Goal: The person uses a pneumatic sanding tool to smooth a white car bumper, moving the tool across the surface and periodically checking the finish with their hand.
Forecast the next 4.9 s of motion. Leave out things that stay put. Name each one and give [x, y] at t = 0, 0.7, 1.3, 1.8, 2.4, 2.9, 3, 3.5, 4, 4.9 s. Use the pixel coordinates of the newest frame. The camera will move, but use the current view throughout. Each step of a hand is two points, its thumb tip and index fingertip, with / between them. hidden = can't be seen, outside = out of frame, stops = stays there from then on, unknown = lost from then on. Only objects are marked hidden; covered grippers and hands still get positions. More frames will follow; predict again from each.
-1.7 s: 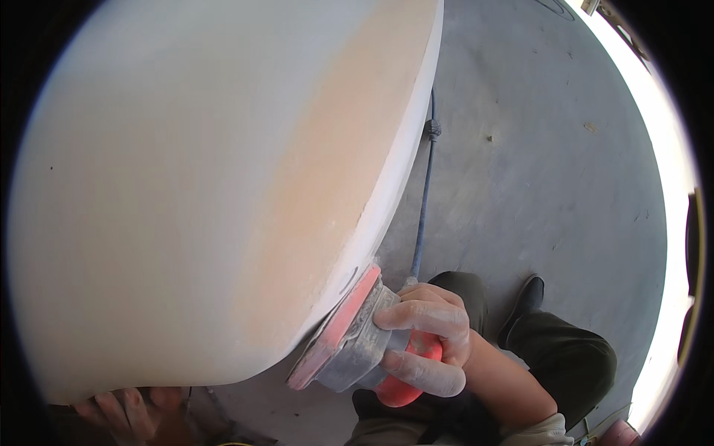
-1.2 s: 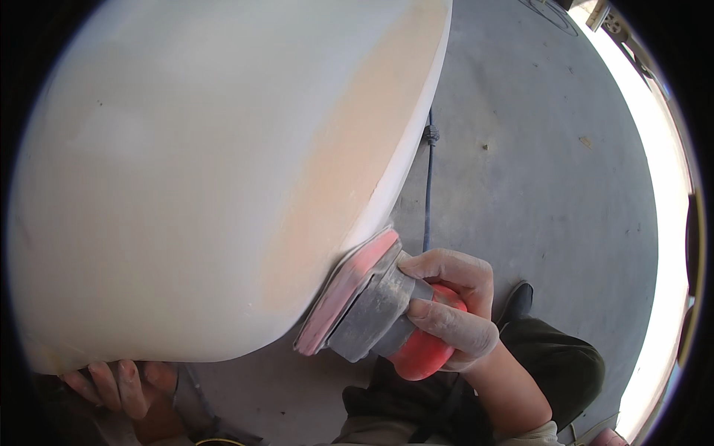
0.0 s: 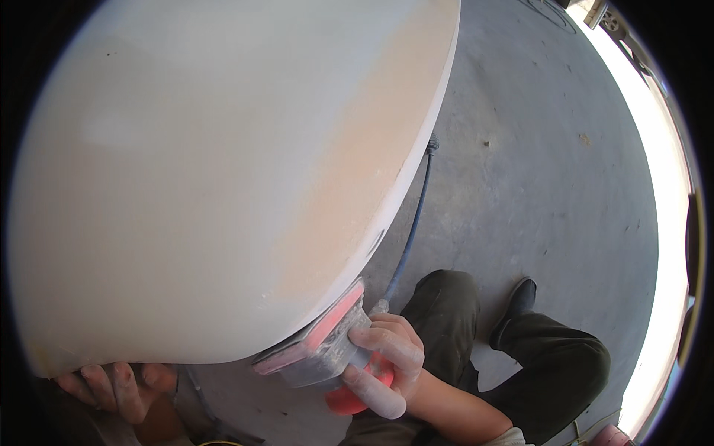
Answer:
red and gray pneumatic sander: [329, 351] [389, 332] [316, 394] [308, 411] [325, 416] [469, 221] [523, 152] [570, 221] [469, 328] [553, 11]
left hand: [141, 372]/[115, 366] [147, 385]/[118, 369] [146, 400]/[118, 394] [161, 420]/[140, 421] [135, 408]/[111, 401] [141, 393]/[123, 381] [141, 392]/[128, 375] [296, 328]/[341, 301] [209, 332]/[217, 322] [187, 310]/[176, 301]
right hand: [337, 358]/[344, 366] [349, 355]/[425, 337] [329, 387]/[347, 396] [323, 404]/[325, 433] [320, 418]/[364, 434] [409, 311]/[544, 214] [533, 210]/[573, 159] [580, 246]/[612, 186] [428, 343]/[567, 347] unknown

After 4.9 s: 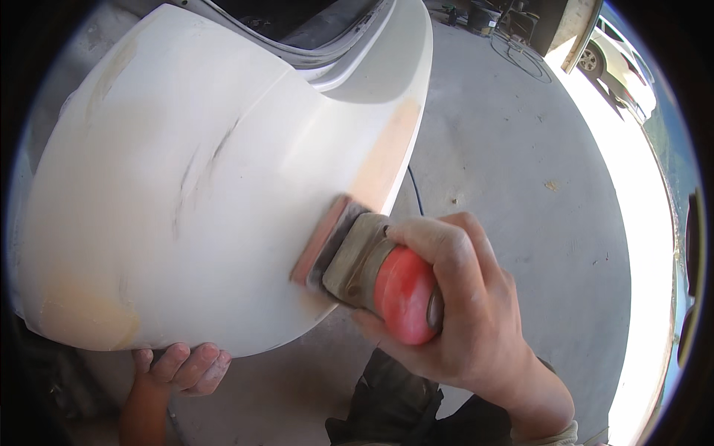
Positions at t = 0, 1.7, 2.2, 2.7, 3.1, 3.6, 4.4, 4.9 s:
red and gray pneumatic sander: [365, 265] [434, 108] [425, 139] [352, 266] [327, 309] [403, 190] [433, 146] [350, 308]
right hand: [375, 305]/[399, 232] [429, 152]/[457, 96] [423, 184]/[451, 112] [377, 324]/[388, 237] [371, 343]/[350, 280] [414, 255]/[436, 147] [436, 207]/[456, 113] [399, 323]/[383, 268]

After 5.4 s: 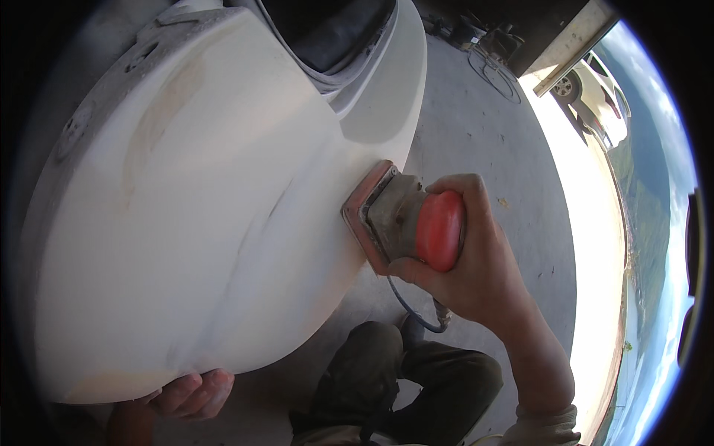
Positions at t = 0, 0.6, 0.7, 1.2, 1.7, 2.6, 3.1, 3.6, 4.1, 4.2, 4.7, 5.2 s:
red and gray pneumatic sander: [400, 219] [383, 264] [389, 222] [417, 154] [405, 201] [411, 197] [444, 150] [462, 129] [456, 150] [464, 126] [459, 147] [447, 199]
left hand: [211, 368]/[219, 374] [213, 376]/[216, 383] [211, 375]/[214, 382] [198, 379]/[203, 377] [184, 379]/[186, 375] [182, 390]/[184, 384] [199, 385]/[203, 380] [210, 393]/[215, 388] [217, 389]/[222, 384] [218, 390]/[224, 385] [215, 387]/[220, 382] [205, 398]/[209, 393]
right hand: [395, 270]/[430, 187] [377, 293]/[421, 210] [378, 268]/[430, 192] [399, 199]/[442, 149] [392, 246]/[438, 180] [404, 250]/[446, 175] [436, 198]/[468, 141] [450, 165]/[482, 116] [444, 192]/[482, 136] [448, 155]/[480, 116] [452, 188]/[485, 135] [434, 246]/[477, 171]

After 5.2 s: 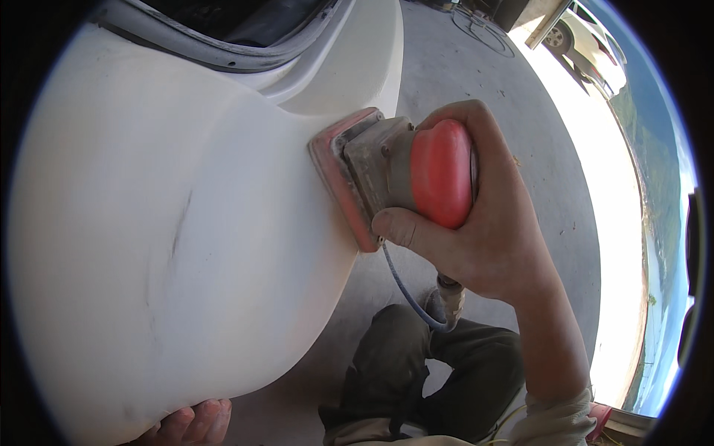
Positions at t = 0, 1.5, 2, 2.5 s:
red and gray pneumatic sander: [388, 173] [338, 311] [405, 115] [381, 192]
right hand: [381, 229]/[422, 133] [362, 346]/[388, 276] [400, 167]/[433, 83] [383, 256]/[413, 152]

